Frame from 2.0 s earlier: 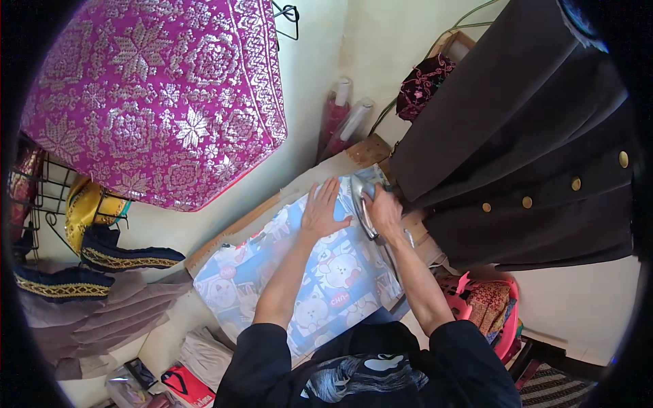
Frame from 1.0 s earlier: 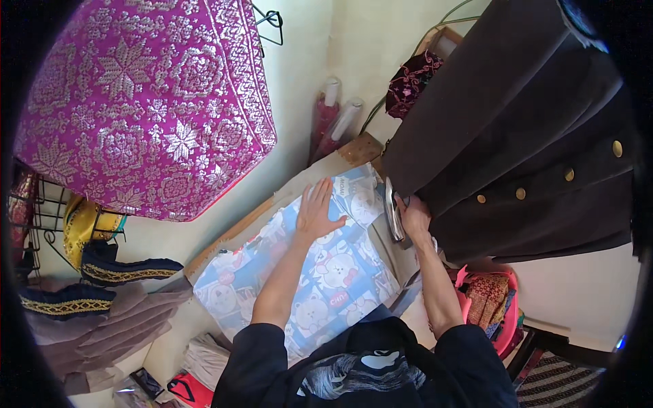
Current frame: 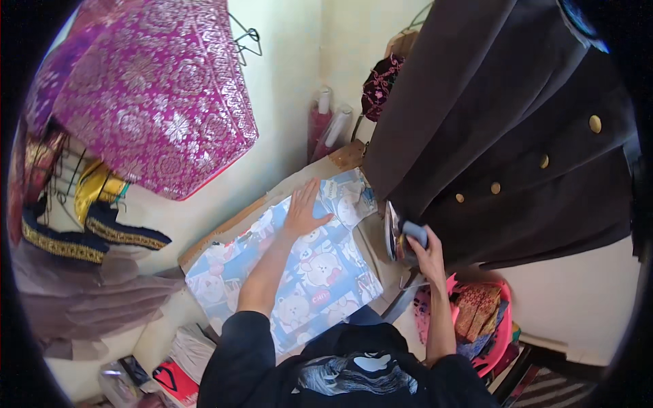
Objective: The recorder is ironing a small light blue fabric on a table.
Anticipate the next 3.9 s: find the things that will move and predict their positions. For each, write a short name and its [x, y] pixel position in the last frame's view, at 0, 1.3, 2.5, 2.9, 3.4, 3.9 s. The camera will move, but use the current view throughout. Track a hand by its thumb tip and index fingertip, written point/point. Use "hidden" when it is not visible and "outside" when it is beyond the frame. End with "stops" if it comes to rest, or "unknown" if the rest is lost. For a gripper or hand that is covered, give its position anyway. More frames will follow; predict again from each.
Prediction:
light blue cartoon-print shirt: [294, 267] [282, 268] [285, 275] [284, 277] [280, 278] [273, 283]
blue and silver clothes iron: [402, 234] [433, 249] stops
left hand: [330, 216]/[316, 181] [250, 346]/[238, 345] [213, 269]/[203, 256] [206, 266]/[201, 259] [194, 262]/[192, 260] [176, 261]/[174, 259]
right hand: [411, 238]/[414, 235] [412, 259]/[419, 254] [310, 202]/[307, 197] [302, 201]/[299, 194] [305, 198]/[302, 193] [308, 178]/[306, 172]

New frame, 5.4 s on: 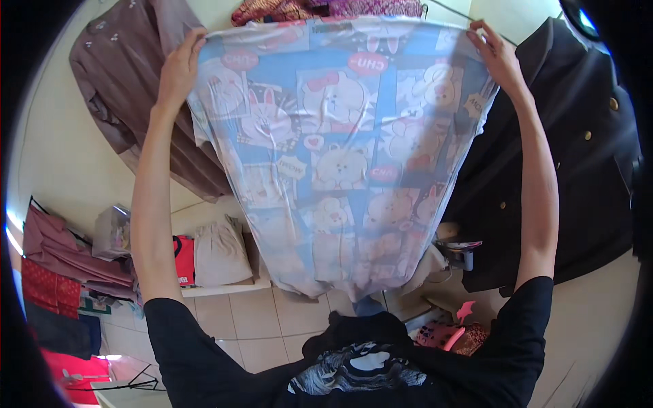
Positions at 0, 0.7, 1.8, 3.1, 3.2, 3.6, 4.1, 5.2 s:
light blue cartoon-print shirt: [339, 153] [334, 299] [337, 232] [340, 306] [343, 305] [347, 305] [342, 309] [343, 319]
left hand: [201, 42]/[203, 33] [88, 255]/[88, 241] [67, 65]/[72, 61] [234, 317]/[215, 300] [236, 315]/[220, 302] [225, 308]/[222, 308] [216, 316]/[211, 314] [210, 366]/[201, 357]
right hand: [469, 38]/[471, 32] [596, 272]/[599, 254] unknown

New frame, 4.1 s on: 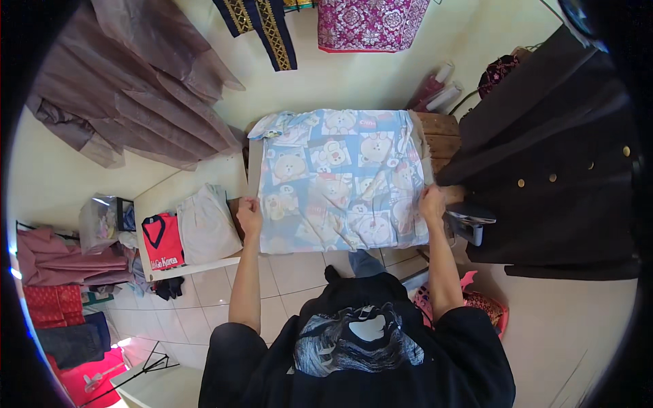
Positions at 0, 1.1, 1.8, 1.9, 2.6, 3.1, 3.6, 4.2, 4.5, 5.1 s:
blue and silver clothes iron: [470, 221] [470, 221] [470, 221] [470, 221] [473, 216] [437, 203] [397, 194] [387, 211] [373, 216] [353, 224]
left hand: [259, 201]/[254, 202] [259, 245]/[250, 240] [282, 220]/[274, 203] [290, 213]/[283, 195] [295, 220]/[284, 200] [293, 221]/[281, 202] [296, 224]/[280, 203] [286, 227]/[262, 210] [259, 240]/[251, 242] [257, 245]/[256, 250]
right hand: [419, 194]/[427, 194] [439, 232]/[444, 231] [402, 213]/[409, 196] [412, 226]/[419, 215] [467, 221]/[474, 219] [439, 199]/[441, 192] [397, 187]/[409, 189] [392, 211]/[399, 203] [378, 213]/[385, 204] [363, 223]/[366, 210]

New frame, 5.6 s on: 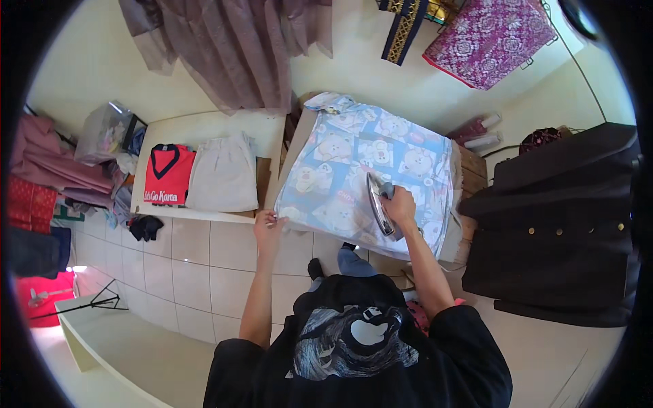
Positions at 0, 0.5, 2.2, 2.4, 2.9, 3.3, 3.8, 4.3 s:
blue and silver clothes iron: [384, 205] [360, 198] [327, 191] [338, 214] [405, 238] [378, 240] [436, 248] [498, 229]
left hand: [282, 217]/[274, 216] [276, 215]/[272, 217] [275, 216]/[274, 223] [273, 216]/[272, 222] [273, 214]/[271, 221] [269, 211]/[266, 219] [269, 210]/[267, 219] [267, 211]/[256, 209]
right hand: [379, 201]/[388, 197] [358, 196]/[363, 189] [328, 182]/[332, 181] [325, 218]/[330, 212] [395, 243]/[400, 234] [361, 240]/[363, 236] [425, 245]/[430, 241] [494, 234]/[490, 233]

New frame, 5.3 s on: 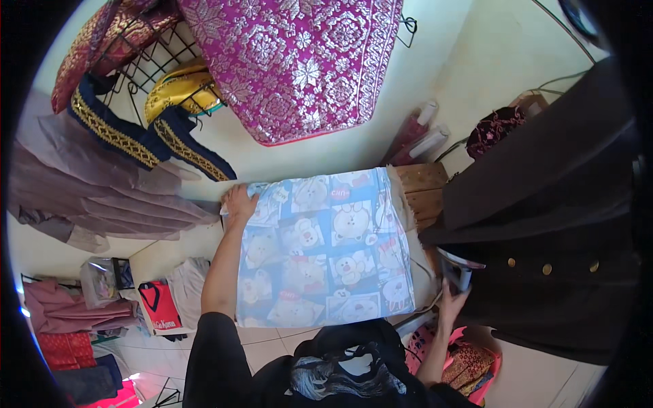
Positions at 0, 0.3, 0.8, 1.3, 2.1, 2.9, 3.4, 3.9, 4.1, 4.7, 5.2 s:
light blue cartoon-print shirt: [322, 250] [317, 250] [305, 255] [310, 257] [316, 245] [312, 248] [312, 251] [305, 262] [295, 274] outside outside
left hand: [254, 195]/[245, 183] [242, 187]/[237, 181] [263, 208]/[238, 192] [258, 308]/[247, 298] [233, 177]/[231, 171] [214, 186]/[217, 173] [215, 198]/[215, 188] [185, 240]/[181, 233] [164, 255]/[159, 251] [139, 372]/[117, 359] outside/[118, 398]
right hand: [452, 281]/[460, 276] [397, 266]/[400, 263] [266, 177]/[249, 168] [287, 148]/[272, 138] [322, 183]/[314, 167] [347, 182]/[333, 175] [270, 193]/[266, 189] [347, 200]/[342, 183] [368, 193]/[366, 170] [482, 387]/[503, 381] unknown

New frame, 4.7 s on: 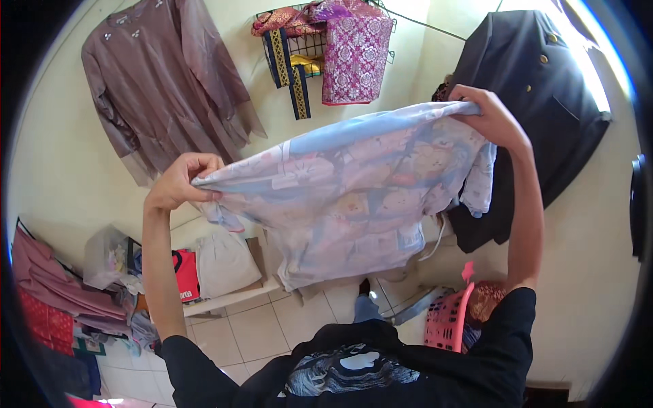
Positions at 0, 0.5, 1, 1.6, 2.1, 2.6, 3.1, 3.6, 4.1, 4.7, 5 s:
light blue cartoon-print shirt: [352, 189] [337, 263] [350, 303] [340, 253] [352, 189] [347, 213] [343, 213] [337, 228] [329, 231] [347, 222] [353, 223]
left hand: [214, 199]/[198, 180] [172, 226]/[174, 206] [141, 306]/[134, 279] [183, 232]/[173, 218] [254, 153]/[247, 152] [278, 170]/[268, 170] [268, 203]/[260, 195] [305, 311]/[284, 308] [303, 307]/[298, 307] [336, 333]/[330, 331] [361, 338]/[357, 334]
right hand: [454, 118]/[456, 108] [543, 204]/[542, 184] [607, 201]/[598, 184] [532, 189]/[530, 183] [445, 129]/[448, 125] [405, 150]/[404, 146] [374, 156]/[371, 153] [281, 182]/[262, 180] [276, 170]/[271, 168] [322, 141]/[312, 138] [338, 152]/[328, 149]

